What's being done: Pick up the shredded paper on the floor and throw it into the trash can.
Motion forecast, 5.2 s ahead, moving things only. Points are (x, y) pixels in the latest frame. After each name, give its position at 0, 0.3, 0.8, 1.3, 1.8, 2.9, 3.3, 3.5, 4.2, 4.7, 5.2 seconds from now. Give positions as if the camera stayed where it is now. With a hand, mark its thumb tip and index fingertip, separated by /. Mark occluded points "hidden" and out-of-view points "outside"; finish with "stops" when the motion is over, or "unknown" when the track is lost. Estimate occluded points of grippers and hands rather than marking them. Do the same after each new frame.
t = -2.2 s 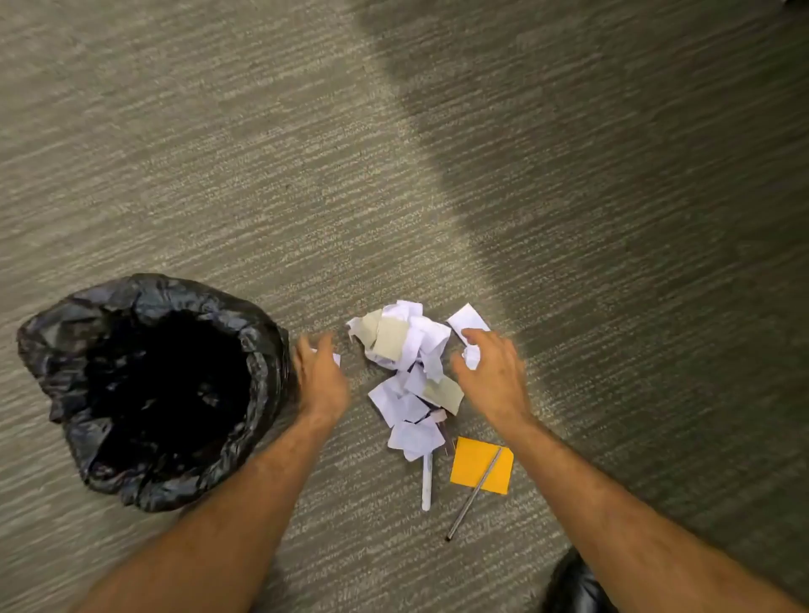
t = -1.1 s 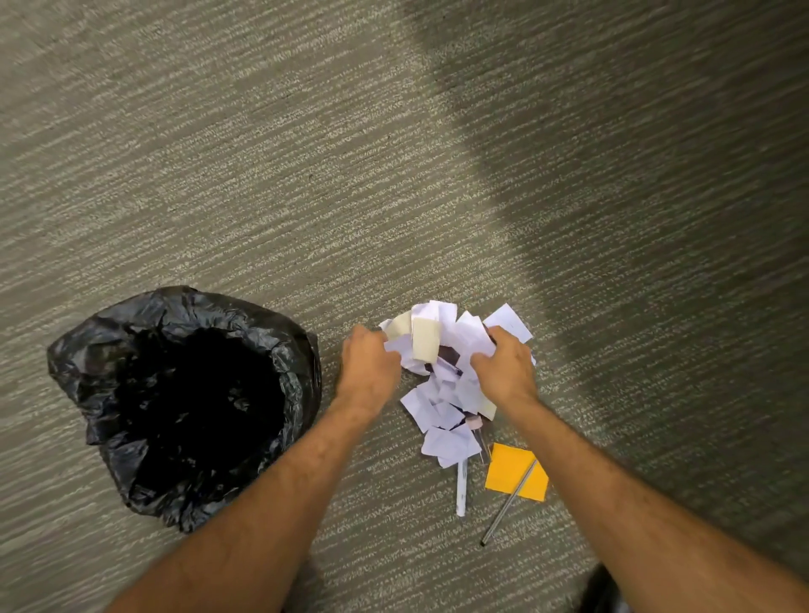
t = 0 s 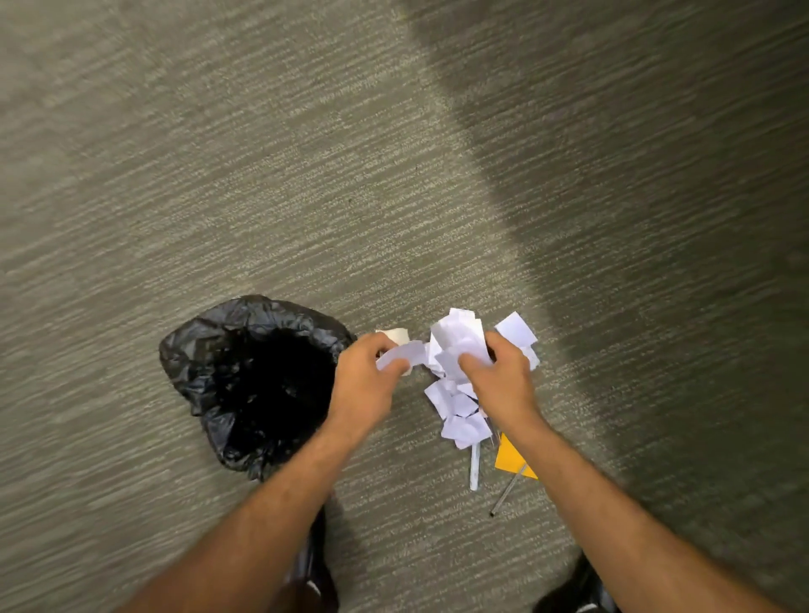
white and beige paper scraps: (399, 350) (294, 381) (304, 376) (320, 374) (320, 374) (320, 374) (320, 374) hidden hidden hidden hidden
bunch of white paper scraps: (459, 343) (368, 363) (323, 379) (285, 392) stops
white and beige paper scraps: hidden (426, 352) (426, 352) (439, 339) (429, 349) (454, 328) (425, 326) (344, 338) (311, 370) stops
flat and crumpled white paper scraps: (517, 335) (517, 335) (517, 335) (517, 339) (513, 333) (487, 333) (465, 326) (410, 330) hidden hidden hidden
bunch of white paper scraps: hidden hidden hidden hidden hidden hidden hidden hidden hidden (442, 389) (424, 397)
bunch of white paper scraps: hidden hidden hidden hidden hidden hidden hidden hidden (463, 399) (486, 386) (461, 390)
left hand: (405, 362)/(403, 363) (291, 392)/(281, 394) (299, 393)/(294, 376) (451, 346)/(423, 330) (431, 358)/(434, 346) (454, 342)/(451, 321) (432, 340)/(427, 316) (353, 347)/(341, 322) (284, 383)/(277, 355) (437, 409)/(445, 363) (409, 397)/(419, 391)
right hand: (469, 360)/(475, 365) (356, 388)/(355, 377) (376, 407)/(378, 386) (526, 371)/(531, 354) (510, 360)/(532, 321) (482, 348)/(503, 336) (461, 335)/(464, 329) (400, 337)/(398, 334) (346, 389)/(354, 371) (489, 404)/(494, 377) (443, 421)/(459, 367)

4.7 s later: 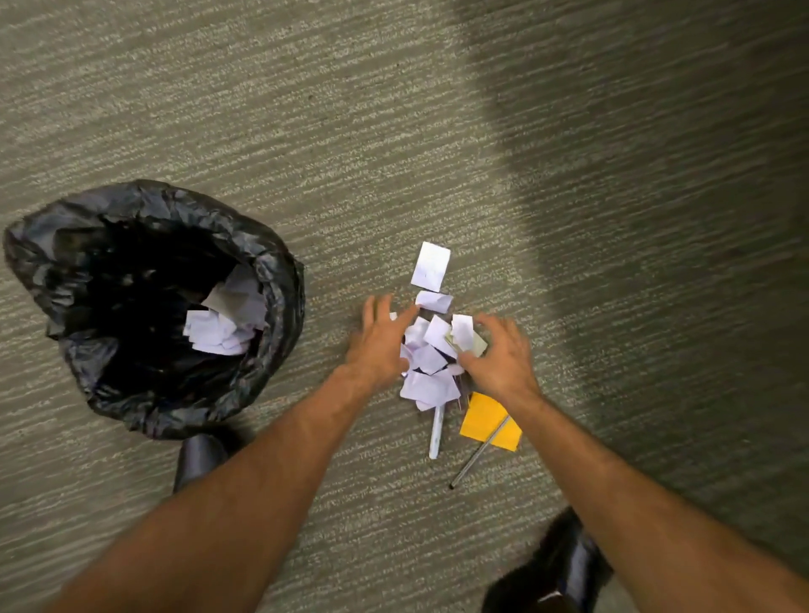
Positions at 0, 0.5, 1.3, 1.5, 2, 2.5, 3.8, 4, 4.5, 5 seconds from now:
bunch of white paper scraps: (407, 339) (386, 348) (438, 277) (440, 275) (421, 277) (382, 328) (240, 294) stops
bunch of white paper scraps: (460, 336) (430, 341) (498, 349) (499, 355) (459, 360) (432, 347) (230, 346) stops
small wad of white paper scraps: hidden hidden (406, 392) (406, 392) (406, 392) (406, 392) (406, 392) (406, 392) (401, 385) (423, 374)
small wad of white paper scraps: hidden hidden (423, 334) (423, 334) (423, 334) (423, 334) (423, 334) (423, 334) (412, 335) (473, 354)
left hand: (400, 361)/(414, 309) (367, 346)/(380, 339) (437, 288)/(435, 260) (447, 289)/(428, 247) (422, 284)/(419, 281) (382, 330)/(379, 330) (344, 337)/(352, 312) (392, 370)/(392, 340) (403, 392)/(377, 364) (400, 417)/(432, 359)
right hand: (462, 359)/(471, 328) (406, 377)/(431, 315) (499, 341)/(495, 327) (501, 344)/(498, 328) (458, 349)/(472, 313) (429, 353)/(438, 341) (441, 312)/(442, 297) (438, 326)/(440, 294) (418, 339)/(410, 314) (464, 356)/(473, 352)

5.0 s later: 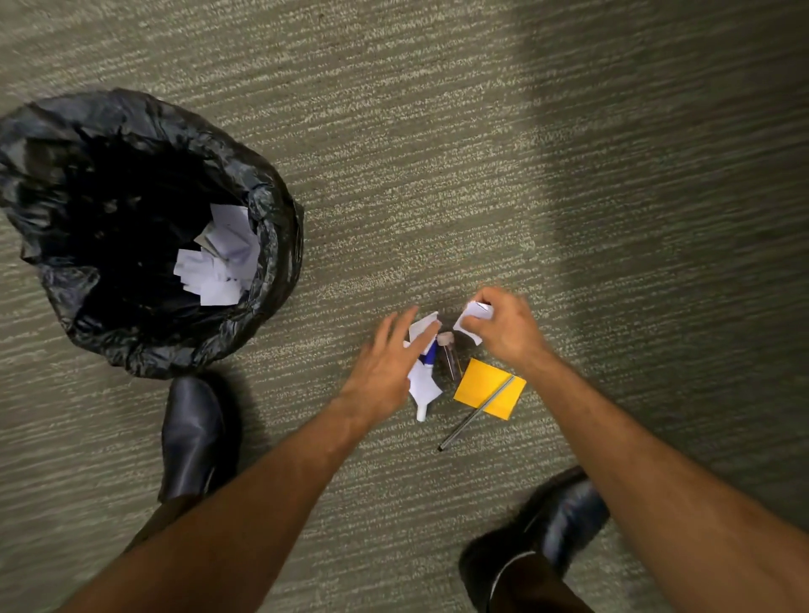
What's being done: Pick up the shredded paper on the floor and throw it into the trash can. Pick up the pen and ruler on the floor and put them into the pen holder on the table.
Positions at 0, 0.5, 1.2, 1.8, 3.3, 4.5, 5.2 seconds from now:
small wad of white paper scraps: (421, 336) (398, 354) (372, 349) (355, 327) (219, 255) hidden hidden
small wad of white paper scraps: (474, 320) (452, 375) (399, 369) (399, 354) (212, 281) hidden hidden
left hand: (394, 376)/(432, 321) (385, 359)/(400, 333) (361, 349)/(365, 343) (340, 326)/(344, 320) (445, 380)/(429, 357) unknown
right hand: (465, 320)/(475, 316) (446, 380)/(450, 352) (407, 383)/(412, 365) (392, 357)/(406, 355) (475, 441)/(481, 434) unknown

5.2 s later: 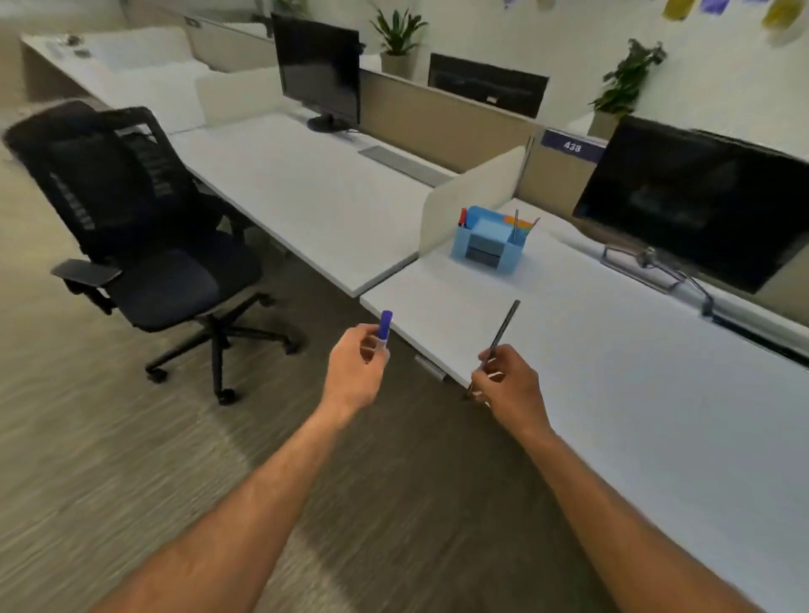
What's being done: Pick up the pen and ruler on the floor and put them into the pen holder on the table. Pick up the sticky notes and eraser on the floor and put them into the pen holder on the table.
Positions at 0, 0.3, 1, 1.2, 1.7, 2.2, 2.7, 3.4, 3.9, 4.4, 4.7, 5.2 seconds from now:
white marker with blue cap: (382, 339) (436, 257) (468, 189) (469, 197) (471, 213) stops
thin gray pen: (493, 349) (556, 270) (556, 213) (543, 219) (530, 242) (529, 243) (525, 236) stops
orange sticky note pad: outside outside outside outside outside outside outside outside outside outside outside (413, 524)
small clear bottle with pink cap: outside outside outside outside outside outside outside outside outside outside outside (374, 497)
left hand: (385, 347)/(381, 332) (440, 261)/(439, 250) (472, 190)/(469, 183) (471, 196)/(468, 192) (473, 217)/(471, 213) (470, 223)/(467, 214) (465, 255)/(464, 242) (350, 530)/(346, 515) outside outside outside (379, 502)/(378, 487)
right hand: (473, 370)/(480, 357) (548, 274)/(546, 275) (548, 209)/(550, 207) (539, 212)/(540, 212) (522, 237)/(526, 240) (520, 239)/(528, 237) (540, 259)/(558, 240) (437, 503)/(431, 484) outside outside outside (425, 521)/(421, 517)

